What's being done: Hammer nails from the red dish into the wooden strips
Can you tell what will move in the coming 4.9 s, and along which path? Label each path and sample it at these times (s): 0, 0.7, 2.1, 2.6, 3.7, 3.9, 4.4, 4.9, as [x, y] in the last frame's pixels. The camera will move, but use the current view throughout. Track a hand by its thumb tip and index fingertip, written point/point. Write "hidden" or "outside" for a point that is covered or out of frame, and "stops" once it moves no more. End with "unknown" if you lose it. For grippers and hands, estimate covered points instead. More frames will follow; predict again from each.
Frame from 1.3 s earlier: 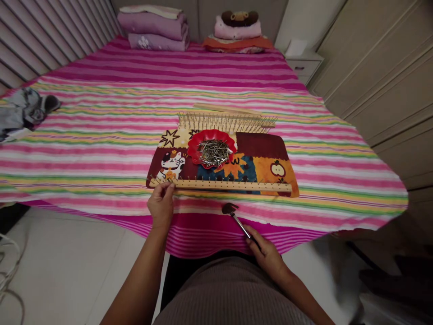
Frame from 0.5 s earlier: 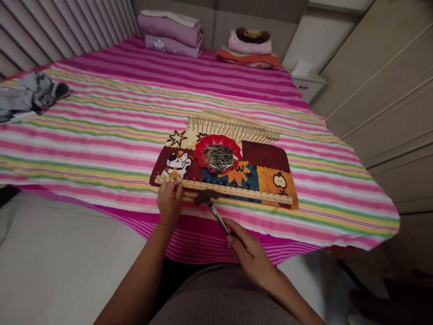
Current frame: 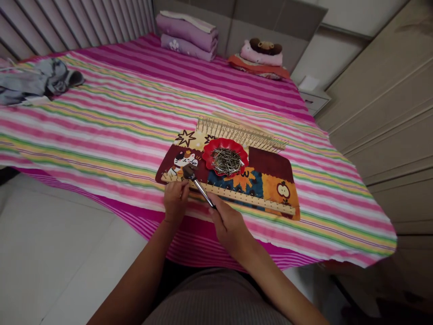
claw hammer: [204, 193] [233, 225] [239, 235] stops
left hand: [187, 185]/[188, 185] [187, 184]/[187, 184] [209, 156]/[209, 155] [199, 179]/[194, 175] [205, 176]/[204, 176] [201, 164]/[201, 163] [181, 185]/[181, 176] [192, 184]/[186, 180]
right hand: [212, 211]/[204, 192] [243, 242]/[235, 222] [247, 249]/[241, 235] stops

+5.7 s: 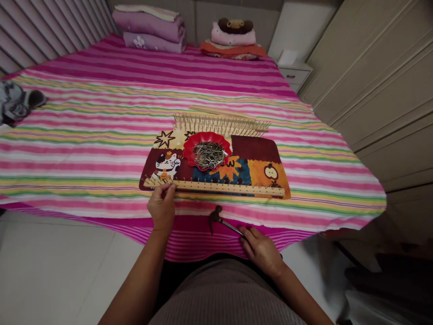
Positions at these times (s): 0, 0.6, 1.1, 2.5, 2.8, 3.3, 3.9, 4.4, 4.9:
claw hammer: [232, 227] [224, 221] [192, 199] [235, 226] stops
steel nail: hidden hidden hidden hidden hidden [187, 154] [174, 185] [178, 185] [180, 185]
left hand: [173, 185]/[170, 185] [176, 185]/[176, 185] [176, 187]/[177, 188] [195, 160]/[195, 162] [199, 161]/[199, 163] [189, 156]/[185, 156] [176, 186]/[172, 185] [180, 186]/[179, 186] [183, 186]/[183, 187]
right hand: [243, 238]/[237, 227] [235, 240]/[228, 223] [201, 210]/[188, 192] [248, 238]/[240, 227] stops

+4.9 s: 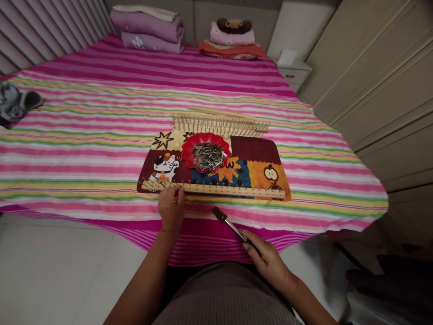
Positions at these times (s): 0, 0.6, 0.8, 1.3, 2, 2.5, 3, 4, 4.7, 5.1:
claw hammer: [235, 229] [197, 200] [199, 196] [233, 220] [232, 225] [231, 226] [232, 226] [233, 227] [233, 227] [223, 209]
steel nail: hidden hidden hidden hidden hidden hidden [195, 167] [183, 185] [185, 185] hidden
left hand: [181, 188]/[181, 189] [182, 190]/[183, 192] [182, 190]/[183, 191] [181, 192]/[181, 190] [210, 161]/[210, 163] [207, 158]/[207, 159] [190, 171]/[191, 165] [184, 186]/[182, 187] [186, 186]/[185, 188] [190, 188]/[190, 189]
right hand: [246, 243]/[236, 228] [210, 216]/[197, 196] [211, 217]/[199, 196] [247, 236]/[236, 221] [246, 239]/[237, 226] [245, 239]/[237, 227] [244, 239]/[236, 226] [244, 239]/[237, 227] [245, 240]/[238, 227] [235, 231]/[226, 211]

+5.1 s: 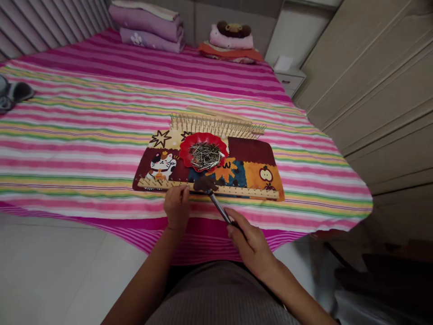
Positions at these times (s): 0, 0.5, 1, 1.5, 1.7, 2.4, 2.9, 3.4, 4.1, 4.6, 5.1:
claw hammer: [220, 208] [209, 188] [227, 219] [228, 226] stops
steel nail: hidden hidden hidden hidden hidden hidden [199, 151] [193, 153] [185, 179] [185, 186] [187, 185]
left hand: [187, 187]/[187, 188] [186, 188]/[186, 188] [185, 188]/[185, 188] [201, 165]/[203, 167] [202, 165]/[202, 167] [203, 163]/[201, 162] [201, 155]/[199, 156] [197, 153]/[190, 152] [186, 180]/[181, 176] [188, 186]/[181, 187] [189, 186]/[187, 186]
right hand: [230, 229]/[222, 209] [218, 215]/[209, 192] [241, 235]/[231, 219] [240, 238]/[234, 226] stops

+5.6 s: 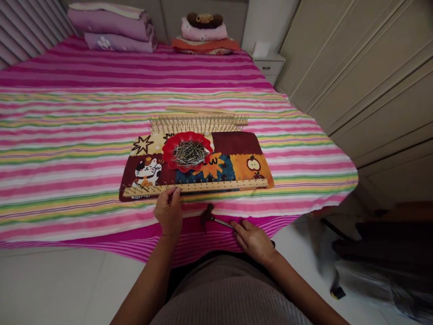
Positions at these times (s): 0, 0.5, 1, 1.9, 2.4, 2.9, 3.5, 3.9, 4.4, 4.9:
claw hammer: [224, 223] [224, 224] [219, 213] [211, 198] [225, 223] stops
steel nail: hidden hidden hidden hidden hidden hidden [176, 151] [173, 154] [169, 169] [173, 187]
left hand: [177, 190]/[176, 189] [177, 190]/[177, 190] [181, 191]/[182, 192] [180, 191]/[182, 191] [168, 173]/[169, 172] [175, 162]/[179, 162] [175, 160]/[176, 162] [174, 159]/[171, 153] [169, 169]/[166, 167] [176, 188]/[171, 188]
right hand: [236, 232]/[230, 222] [236, 232]/[230, 222] [230, 232]/[221, 215] [223, 221]/[213, 200] [238, 232]/[230, 222] stops

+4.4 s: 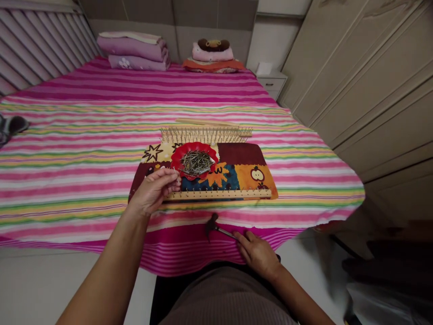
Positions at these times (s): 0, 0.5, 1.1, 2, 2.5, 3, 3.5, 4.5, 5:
claw hammer: [227, 233] [228, 234] [228, 234] [223, 211] [215, 198] [229, 226] [227, 232] stops
steel nail: [179, 176] [181, 194] [189, 196] hidden hidden hidden hidden hidden hidden
left hand: [179, 176]/[176, 174] [183, 194]/[179, 194] [190, 196]/[189, 197] [193, 196]/[194, 195] [194, 197]/[196, 196] [194, 198]/[195, 197] [186, 172]/[187, 173] [189, 174]/[188, 173] [186, 166]/[188, 164]
right hand: [240, 243]/[233, 231] [240, 243]/[233, 231] [240, 243]/[234, 231] [233, 229]/[225, 210] [225, 221]/[216, 200] [242, 239]/[231, 225] [240, 243]/[232, 232] stops

